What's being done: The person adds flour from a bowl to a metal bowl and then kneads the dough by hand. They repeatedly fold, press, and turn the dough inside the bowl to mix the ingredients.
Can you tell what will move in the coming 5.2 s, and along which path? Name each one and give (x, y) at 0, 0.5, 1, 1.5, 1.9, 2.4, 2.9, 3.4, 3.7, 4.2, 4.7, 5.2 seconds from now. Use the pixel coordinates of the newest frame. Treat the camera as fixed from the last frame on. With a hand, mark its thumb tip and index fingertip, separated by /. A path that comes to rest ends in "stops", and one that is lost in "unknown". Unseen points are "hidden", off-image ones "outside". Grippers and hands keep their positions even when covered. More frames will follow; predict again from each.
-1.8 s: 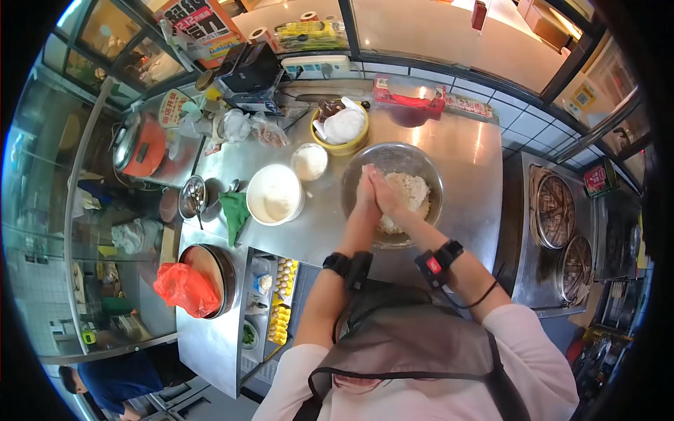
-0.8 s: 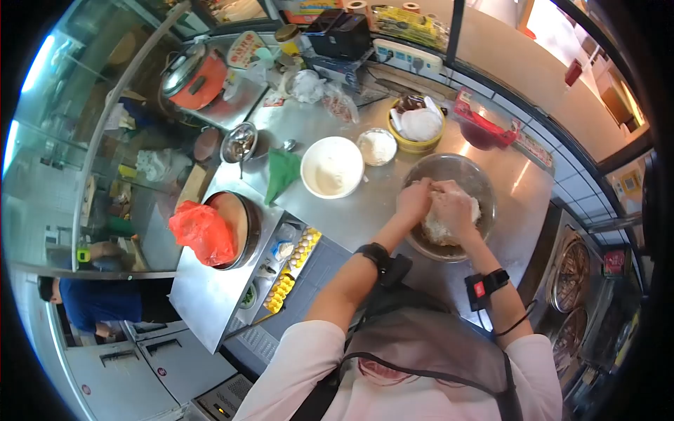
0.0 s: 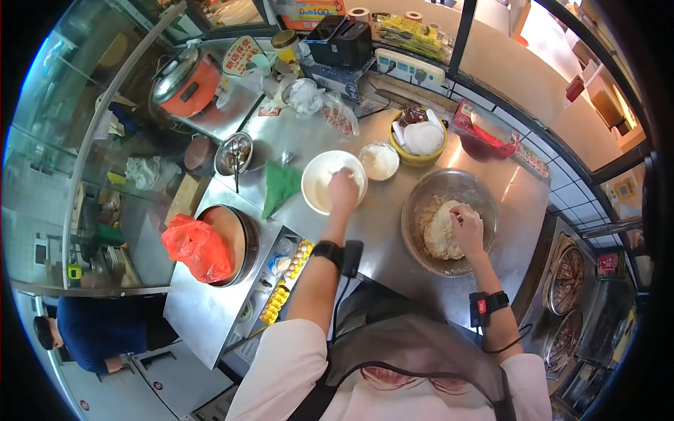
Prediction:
left hand: (353, 178)/(353, 173) (365, 178)/(370, 183) (460, 219)/(464, 207) (475, 228)/(471, 220) (474, 216)/(467, 205) (445, 202)/(451, 194) (451, 199)/(459, 203) (470, 211)/(474, 218) (469, 209)/(474, 216) (465, 188)/(459, 203) (457, 202)/(455, 208) (456, 206)/(459, 215)
right hand: (455, 216)/(454, 212) (441, 213)/(441, 208) (437, 230)/(432, 213) (446, 228)/(446, 210) (446, 238)/(445, 217) (449, 214)/(450, 203) (452, 206)/(443, 210) (467, 195)/(458, 216) (482, 191)/(475, 216) (458, 214)/(457, 205) (449, 233)/(445, 218) (454, 240)/(453, 238)

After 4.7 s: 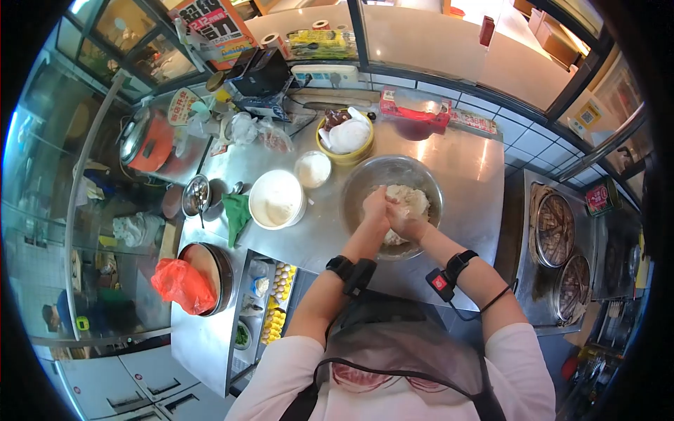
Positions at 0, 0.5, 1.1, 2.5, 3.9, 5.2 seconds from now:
left hand: (387, 186)/(386, 192) (392, 189)/(397, 198) (392, 188)/(405, 191) (383, 183)/(396, 184) (408, 224)/(406, 196) (397, 195)/(401, 197)
right hand: (388, 218)/(378, 204) (390, 223)/(389, 221) (394, 192)/(391, 199) unknown

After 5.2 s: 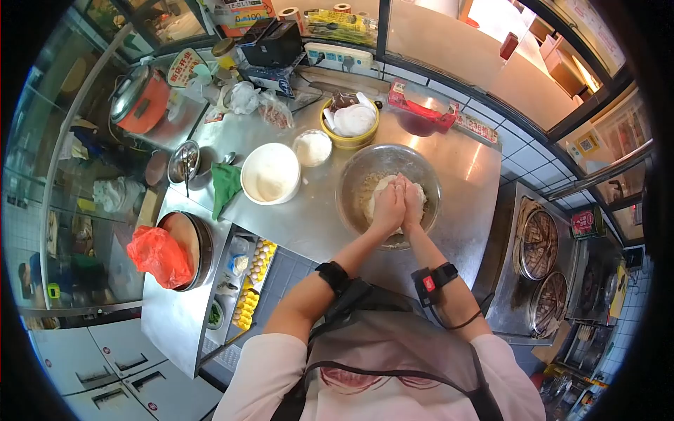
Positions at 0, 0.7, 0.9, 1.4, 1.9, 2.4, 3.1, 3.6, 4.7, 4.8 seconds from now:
left hand: (400, 185)/(402, 187) (400, 175)/(404, 191) (405, 183)/(408, 195) (409, 176)/(426, 189) (418, 169)/(433, 183) (402, 162)/(407, 166) (406, 153)/(402, 148) (391, 168)/(401, 170) (394, 173)/(398, 172) (392, 175)/(395, 174)
right hand: (402, 177)/(394, 183) (399, 195)/(404, 187) (402, 194)/(404, 181) (386, 212)/(388, 185) (380, 220)/(397, 191) (380, 166)/(390, 178) (405, 161)/(395, 158) (398, 152)/(392, 151) (388, 168)/(398, 156) (387, 173)/(394, 163)

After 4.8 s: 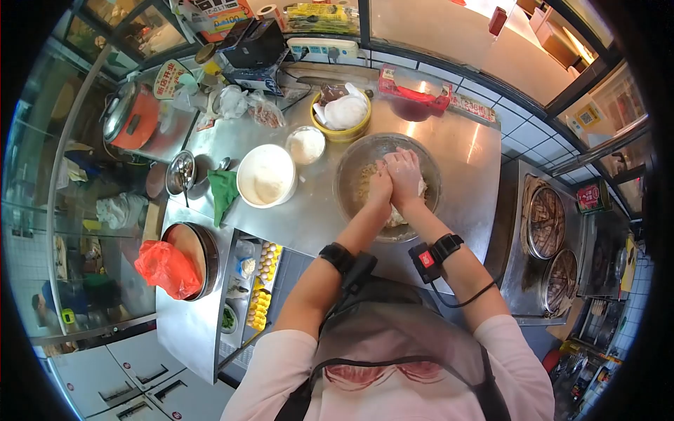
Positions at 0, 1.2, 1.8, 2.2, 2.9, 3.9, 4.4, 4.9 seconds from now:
large steel mixing bowl: (388, 187) (388, 187) (388, 187) (388, 187) (388, 187) (386, 187) (390, 189) (393, 204)
lump of dough: (398, 197) (398, 197) (398, 197) (398, 197) (398, 197) (397, 198) (396, 201) (400, 220)
left hand: (388, 165)/(391, 164) (398, 175)/(396, 176) (387, 169)/(383, 172) (397, 179)/(394, 181) (388, 187)/(394, 183) (342, 171)/(336, 166) (343, 170)/(338, 163) (358, 172)/(354, 164)
right hand: (383, 165)/(389, 153) (384, 193)/(374, 180) (382, 213)/(363, 194) (385, 219)/(373, 213) (378, 185)/(374, 171) (360, 163)/(364, 160) (374, 163)/(381, 168) (382, 216)/(386, 208)

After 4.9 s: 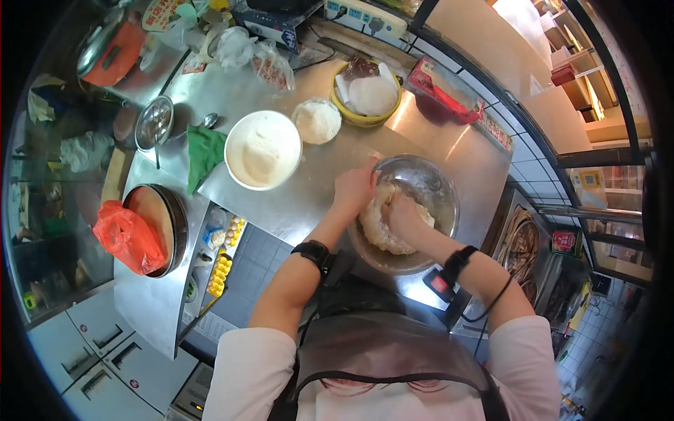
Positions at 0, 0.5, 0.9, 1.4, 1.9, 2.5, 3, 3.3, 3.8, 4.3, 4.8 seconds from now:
large steel mixing bowl: (402, 214) (407, 191) (403, 190) (404, 193) (406, 178) (405, 178) (406, 180) (405, 177) (405, 183) (395, 184) (398, 205)
lump of dough: (394, 221) (401, 196) (394, 204) (403, 207) (402, 190) (402, 190) (406, 190) (405, 189) (401, 192) (381, 187) (385, 213)
left hand: (377, 173)/(374, 161) (361, 183)/(352, 171) (357, 168)/(351, 159) (366, 164)/(359, 155) (360, 184)/(347, 171) (359, 184)/(348, 171) (360, 184)/(348, 171) (359, 179)/(347, 166) (358, 167)/(348, 153) (345, 179)/(333, 164) (363, 155)/(358, 153)
right hand: (386, 221)/(391, 214) (412, 161)/(407, 165) (368, 185)/(370, 186) (390, 208)/(395, 206) (394, 152)/(394, 150) (403, 149)/(401, 149) (403, 144)/(403, 145) (375, 165)/(375, 163) (369, 197)/(366, 180) (386, 147)/(384, 154) (384, 186)/(393, 198)

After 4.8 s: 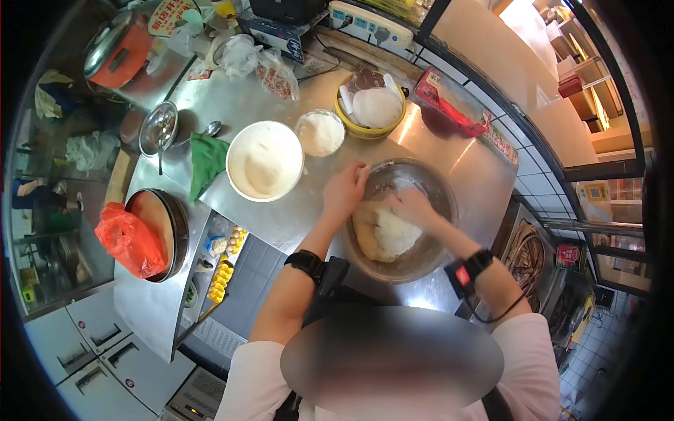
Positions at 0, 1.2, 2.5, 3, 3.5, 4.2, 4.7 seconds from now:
large steel mixing bowl: (400, 220) (390, 209) (390, 197) (389, 198) (387, 198) (391, 195) (392, 194)
lump of dough: (386, 227) (373, 218) (385, 220) (397, 197) stops
left hand: (365, 169)/(361, 166) (345, 175)/(339, 176) (333, 188)/(331, 189) (335, 190)/(333, 190) (335, 191)/(332, 189) (338, 194)/(336, 191) (343, 176)/(335, 171)
right hand: (387, 200)/(395, 213) (356, 185)/(356, 192) (356, 217)/(361, 216) (388, 182)/(396, 184) (345, 172)/(342, 164) (304, 171)/(295, 169) (379, 232)/(378, 230)

